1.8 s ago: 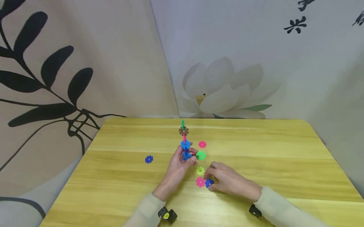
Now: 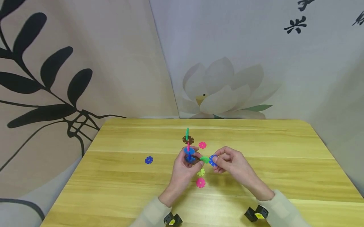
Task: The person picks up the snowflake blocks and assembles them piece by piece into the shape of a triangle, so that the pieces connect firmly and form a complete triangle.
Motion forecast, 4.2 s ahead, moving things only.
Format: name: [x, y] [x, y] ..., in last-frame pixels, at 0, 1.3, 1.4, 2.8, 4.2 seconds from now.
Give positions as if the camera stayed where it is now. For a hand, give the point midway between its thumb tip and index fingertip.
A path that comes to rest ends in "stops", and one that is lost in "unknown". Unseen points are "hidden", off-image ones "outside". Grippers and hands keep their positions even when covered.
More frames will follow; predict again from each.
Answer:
multicolored snowflake block assembly: [190, 158] [188, 158] [187, 159] [179, 159] [181, 157]
dark blue snowflake block: [214, 161] [210, 160] [208, 161] [202, 160] [202, 158]
pink snowflake block: [202, 145] [202, 145] [202, 145] [202, 145] [211, 145]
teal green snowflake block: [187, 133] [189, 131] [188, 133] [177, 133] [177, 130]
left hand: [198, 156] [196, 154] [194, 155] [187, 154] [187, 153]
right hand: [210, 158] [206, 155] [208, 152] [198, 143] [207, 146]

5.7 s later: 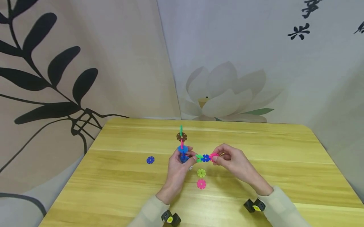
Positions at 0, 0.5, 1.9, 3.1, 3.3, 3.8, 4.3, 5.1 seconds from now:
multicolored snowflake block assembly: [184, 158] [184, 159] [176, 155] [171, 155] [171, 155] [173, 155] [176, 155] [179, 156]
dark blue snowflake block: [206, 158] [207, 160] [196, 154] [191, 153] [192, 154] [194, 154] [197, 155] [201, 155]
pink snowflake block: [214, 157] [214, 159] [204, 154] [199, 152] [199, 153] [201, 153] [205, 154] [208, 154]
yellow snowflake block: [201, 173] [201, 173] [201, 173] [202, 172] [204, 173] [209, 171] [215, 169] [219, 162]
teal green snowflake block: [181, 131] [179, 132] [169, 128] [162, 128] [162, 128] [164, 129] [168, 129] [171, 129]
left hand: [191, 153] [195, 155] [185, 150] [179, 150] [179, 150] [181, 151] [185, 151] [188, 151]
right hand: [209, 158] [210, 161] [210, 166] [198, 174] [199, 174] [204, 172] [209, 170] [214, 162]

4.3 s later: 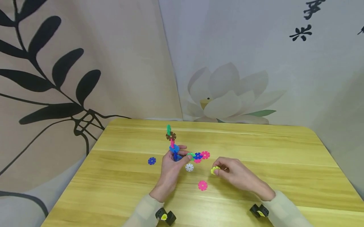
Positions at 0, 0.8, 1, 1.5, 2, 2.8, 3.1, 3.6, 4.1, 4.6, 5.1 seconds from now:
multicolored snowflake block assembly: [177, 156] [180, 157] [181, 157] [182, 159] [184, 159] [185, 160] [185, 159] [185, 160] [184, 158] [191, 163] [193, 169]
dark blue snowflake block: [198, 156] [201, 157] [202, 157] [204, 159] [205, 159] [206, 158] [206, 157] [206, 157] [206, 158] [210, 163] [213, 165]
pink snowflake block: [206, 155] [209, 156] [210, 157] [212, 158] [214, 160] [214, 157] [214, 156] [213, 156] [212, 157] [216, 162] [220, 167]
yellow snowflake block: [216, 170] [220, 163] [222, 161] [222, 158] [222, 158] [221, 156] [221, 156] [219, 155] [220, 157] [227, 162] [229, 162]
teal green snowflake block: [169, 130] [172, 130] [174, 130] [175, 133] [177, 136] [177, 138] [178, 138] [177, 138] [177, 132] [184, 131] [181, 137]
left hand: [186, 152] [189, 152] [190, 153] [192, 155] [194, 156] [195, 156] [195, 155] [195, 154] [193, 154] [191, 151] [189, 150]
right hand: [210, 171] [214, 163] [217, 160] [218, 155] [218, 156] [217, 155] [217, 154] [216, 152] [217, 151] [209, 159] [212, 161]

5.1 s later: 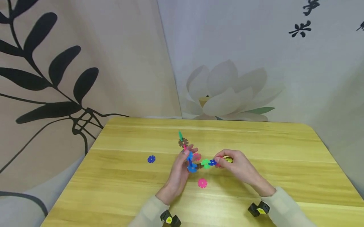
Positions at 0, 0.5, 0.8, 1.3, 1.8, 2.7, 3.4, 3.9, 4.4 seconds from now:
multicolored snowflake block assembly: [192, 167] [195, 169] [195, 169] [195, 170] [193, 170] [196, 177] [195, 179] stops
dark blue snowflake block: [213, 163] [215, 166] [216, 165] [216, 166] [213, 167] [217, 184] [217, 188] [215, 188] [213, 189]
pink snowflake block: [219, 165] [220, 168] [221, 167] [221, 168] [219, 169] [225, 187] [225, 190] [223, 192] [221, 193]
yellow snowflake block: [229, 160] [231, 163] [232, 163] [232, 164] [229, 166] [233, 189] [233, 194] [231, 197] [229, 199]
teal green snowflake block: [180, 136] [184, 137] [185, 136] [186, 137] [185, 137] [202, 145] [203, 146] [203, 143] [203, 143]
left hand: [188, 148] [181, 141] [180, 139] [184, 142] [184, 144] [197, 151] stops
right hand: [211, 159] [213, 162] [214, 161] [214, 162] [212, 164] [209, 143] [201, 144] stops

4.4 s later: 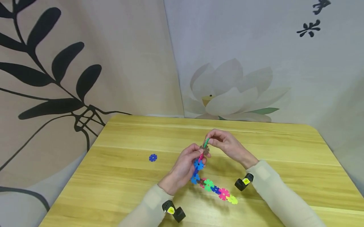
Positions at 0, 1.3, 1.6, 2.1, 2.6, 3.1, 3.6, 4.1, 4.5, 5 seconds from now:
multicolored snowflake block assembly: [196, 178] [194, 181] [197, 176] [200, 173] [204, 169] [207, 167] [204, 165] [205, 166] [199, 167] [190, 164]
dark blue snowflake block: [216, 190] [214, 193] [218, 186] [221, 180] [221, 173] [224, 169] [223, 168] [225, 166] [220, 167] [210, 163]
pink snowflake block: [224, 194] [220, 197] [225, 188] [228, 182] [228, 173] [231, 170] [230, 169] [232, 167] [227, 167] [217, 162]
yellow snowflake block: [232, 200] [228, 202] [233, 192] [235, 184] [234, 176] [236, 173] [237, 171] [232, 167] [227, 163] [223, 160]
teal green snowflake block: [206, 143] [222, 131] [214, 145] [216, 150] [217, 151] [215, 151] [214, 150] [212, 149] [203, 147] [193, 143]
left hand: [199, 150] [200, 154] [199, 148] [201, 146] [206, 149] [206, 148] [205, 147] [202, 148] [194, 146] [183, 142]
right hand: [204, 141] [216, 134] [210, 145] [214, 148] [215, 149] [213, 148] [213, 147] [213, 148] [211, 146] [211, 171]

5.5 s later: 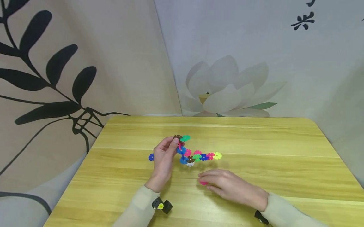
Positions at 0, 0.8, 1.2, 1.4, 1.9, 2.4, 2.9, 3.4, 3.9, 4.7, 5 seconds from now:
multicolored snowflake block assembly: [184, 160] [185, 161] [189, 161] [191, 162] [193, 161] [195, 163] [197, 164] [198, 165] [200, 165] [199, 166] [196, 168]
dark blue snowflake block: [204, 157] [205, 158] [209, 160] [211, 161] [214, 161] [216, 164] [217, 165] [219, 167] [221, 166] [218, 165] [216, 169]
pink snowflake block: [211, 156] [212, 157] [217, 160] [218, 161] [220, 163] [223, 165] [225, 166] [226, 167] [228, 165] [224, 164] [222, 169]
yellow snowflake block: [218, 156] [219, 157] [223, 160] [226, 161] [227, 164] [228, 167] [232, 167] [233, 170] hidden hidden [229, 170]
teal green snowflake block: [185, 138] [186, 139] [191, 140] [193, 141] [196, 142] [200, 144] [205, 147] [207, 148] [207, 149] [207, 149] [204, 149]
pink snowflake block: [204, 182] [207, 184] [212, 187] [213, 184] [218, 170] [222, 157] [221, 149] [218, 149] [217, 148] [215, 149] [212, 148]
left hand: [175, 138] [176, 139] [180, 140] [182, 140] [186, 140] [191, 142] [194, 144] [197, 146] [198, 147] [198, 148] [196, 146]
right hand: [199, 184] [201, 186] [206, 190] [208, 186] [212, 171] [217, 158] [216, 150] [214, 150] [213, 150] [210, 151] [209, 148]

